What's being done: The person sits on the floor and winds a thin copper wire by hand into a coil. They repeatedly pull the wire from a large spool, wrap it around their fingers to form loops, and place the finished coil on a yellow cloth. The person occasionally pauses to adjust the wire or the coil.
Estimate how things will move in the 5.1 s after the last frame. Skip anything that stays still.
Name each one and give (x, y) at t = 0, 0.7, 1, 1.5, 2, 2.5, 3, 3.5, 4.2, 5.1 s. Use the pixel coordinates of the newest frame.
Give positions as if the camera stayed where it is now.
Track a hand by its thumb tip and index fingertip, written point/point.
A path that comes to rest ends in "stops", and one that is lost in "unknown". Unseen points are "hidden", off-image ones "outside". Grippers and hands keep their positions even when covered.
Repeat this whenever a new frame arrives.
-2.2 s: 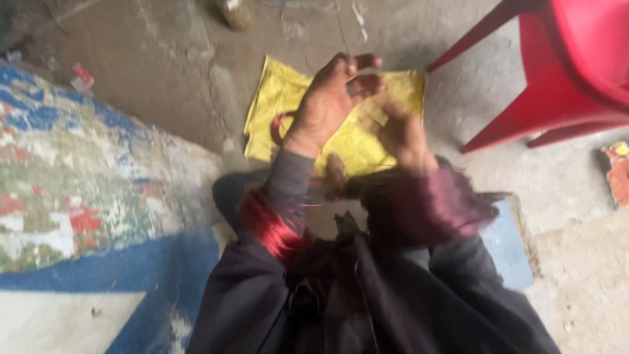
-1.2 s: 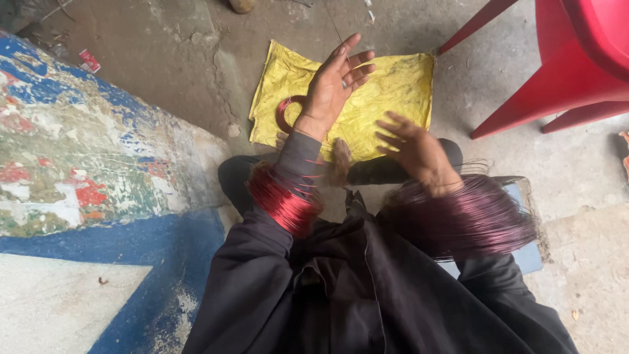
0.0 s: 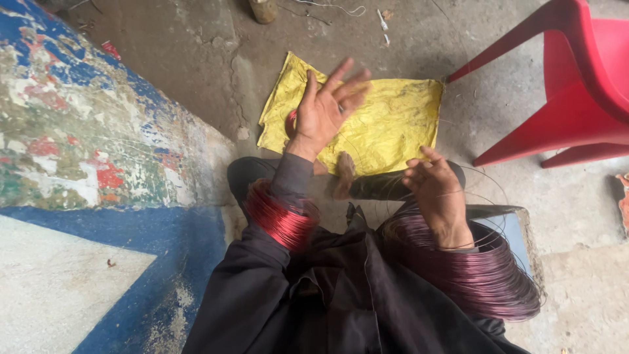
bright red copper wire coil: (281, 216) (279, 216) (278, 214) (281, 205) (291, 176) outside outside outside outside (320, 8)
large dark maroon wire coil: (464, 264) (457, 256) (456, 259) (462, 262) (479, 235) (519, 82) outside outside (448, 15) (490, 108)
left hand: (310, 59)/(358, 43) (298, 62)/(340, 48) (303, 57)/(343, 42) (263, 49)/(339, 47) (341, 63)/outside outside outside outside outside outside
right hand: (428, 164)/(425, 150) (482, 151)/(467, 182) (491, 155)/(473, 192) (485, 158)/(465, 192) (555, 125)/(522, 164) outside/(613, 43) outside outside outside outside

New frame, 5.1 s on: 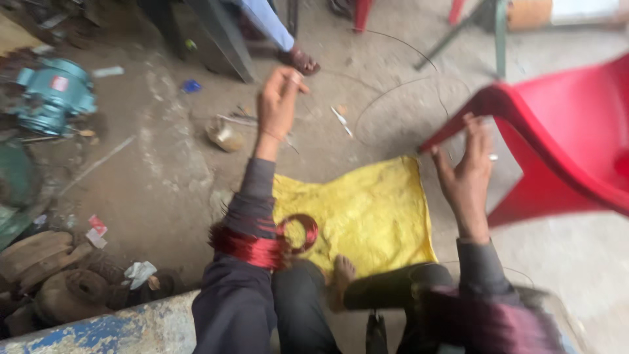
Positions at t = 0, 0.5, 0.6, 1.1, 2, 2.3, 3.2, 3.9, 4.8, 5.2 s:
bright red copper wire coil: (251, 246) (252, 230) (251, 232) (244, 221) (237, 209) (229, 190) (193, 176) (209, 188) (218, 185) (213, 176)
large dark maroon wire coil: (486, 323) (479, 300) (477, 305) (486, 239) (436, 238) (409, 179) (341, 141) (363, 195) (356, 193) (368, 191)
left hand: (299, 67)/(301, 72) (324, 77)/(328, 78) (331, 86)/(335, 86) (318, 92)/(322, 68) (318, 85)/(321, 84) (299, 66)/(302, 64) (269, 72)/(267, 68) (294, 78)/(292, 75) (302, 75)/(301, 75) (294, 56)/(293, 56)
right hand: (432, 148)/(462, 120) (504, 130)/(492, 127) (498, 118)/(488, 114) (438, 82)/(432, 79) (365, 100)/(363, 83) (343, 70)/(340, 63) (272, 58)/(266, 40) (295, 98)/(299, 87) (294, 90)/(293, 82) (317, 105)/(316, 92)

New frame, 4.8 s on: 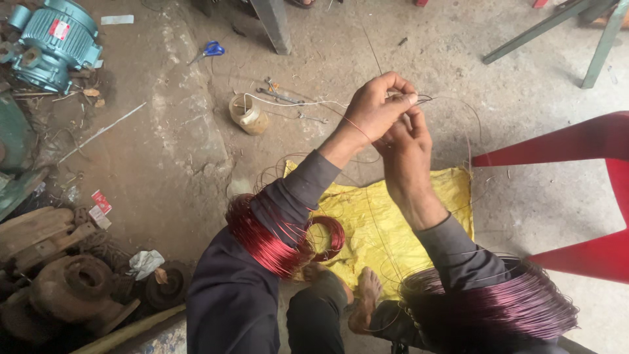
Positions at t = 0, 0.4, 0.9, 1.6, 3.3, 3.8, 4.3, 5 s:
bright red copper wire coil: (268, 239) (270, 243) (241, 313) (253, 304) (237, 258) (266, 244) (259, 289) (215, 235)
large dark maroon wire coil: (489, 305) (518, 317) outside outside (514, 352) (485, 315) (463, 288) (414, 251)
left hand: (413, 95)/(409, 93) (421, 72)/(415, 69) (338, 18)/(335, 42) (368, 51)/(366, 47) (374, 83)/(377, 84) (401, 98)/(401, 97) (370, 125)/(378, 112) (301, 91)/(316, 71)
right hand: (397, 116)/(395, 102) (438, 152)/(433, 127) (546, 271)/(591, 244) outside (487, 134)/(480, 123) (524, 215)/(596, 177) (383, 141)/(381, 136) (379, 128)/(372, 128)

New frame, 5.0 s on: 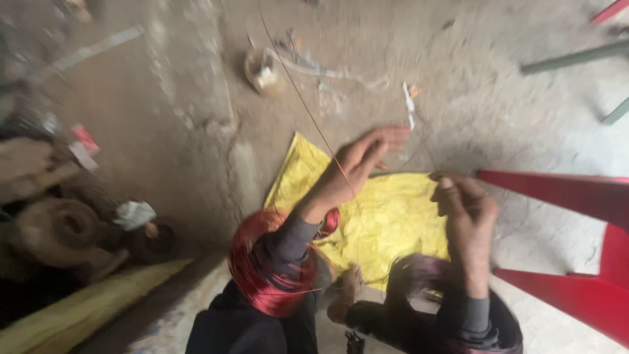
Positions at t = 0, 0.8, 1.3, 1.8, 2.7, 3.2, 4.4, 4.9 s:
bright red copper wire coil: (273, 264) (200, 264) hidden hidden hidden hidden hidden hidden
large dark maroon wire coil: (452, 307) outside hidden hidden hidden hidden hidden hidden
left hand: (388, 135)/(403, 109) outside unknown
right hand: (443, 176)/(434, 171) outside outside outside unknown

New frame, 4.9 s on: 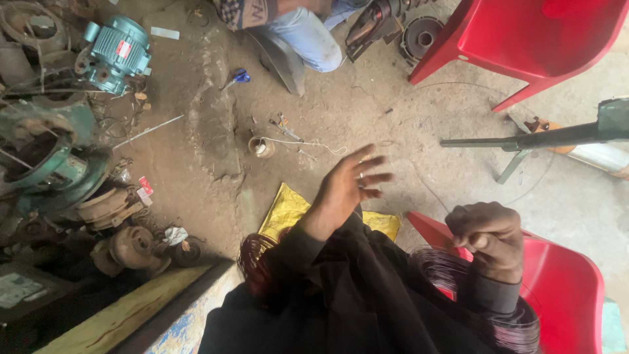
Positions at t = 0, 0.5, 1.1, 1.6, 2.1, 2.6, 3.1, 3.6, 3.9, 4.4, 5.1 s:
bright red copper wire coil: (267, 265) (294, 218) (325, 157) (329, 102) (314, 109) (304, 91) (299, 89) (281, 102) (277, 87) (271, 117) (276, 276)
large dark maroon wire coil: (474, 303) (465, 293) (469, 215) (418, 121) (425, 109) (415, 97) (400, 100) (401, 47) (409, 64) (423, 109) (465, 319)
left hand: (365, 155)/(377, 145) (398, 122)/(400, 111) (383, 63)/(384, 78) (383, 48)/(390, 54) (372, 57)/(373, 60) (362, 55)/(364, 46) (352, 56)/(351, 58) (331, 62)/(334, 66) (337, 50)/(339, 55) (340, 81)/(343, 84) (299, 220)/(317, 165)
right hand: (483, 243)/(464, 243) (494, 215)/(480, 222) (468, 141)/(454, 149) (408, 86)/(387, 99) (385, 68)/(377, 77) (378, 65)/(366, 71) (357, 66)/(357, 64) (362, 50)/(355, 42) (363, 50)/(364, 48) (409, 86)/(408, 82) (531, 272)/(512, 252)

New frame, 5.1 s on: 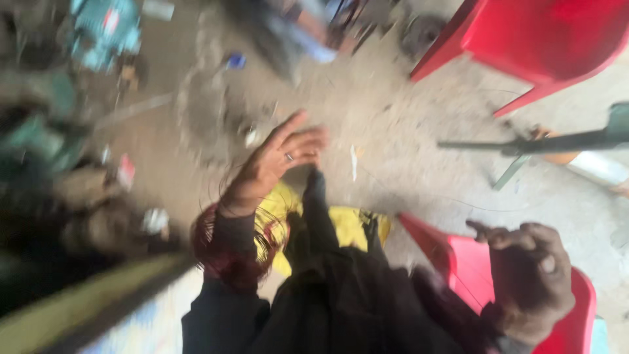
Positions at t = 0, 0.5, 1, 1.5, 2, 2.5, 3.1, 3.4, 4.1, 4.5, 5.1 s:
bright red copper wire coil: (236, 246) outside outside outside outside outside outside outside outside outside outside
large dark maroon wire coil: (462, 315) outside outside outside outside outside outside outside outside outside outside
left hand: (269, 178)/(298, 118) outside/(247, 283) outside outside outside outside outside outside outside outside outside
right hand: (547, 263)/(524, 238) (474, 312)/(458, 292) outside outside outside outside outside outside outside outside outside

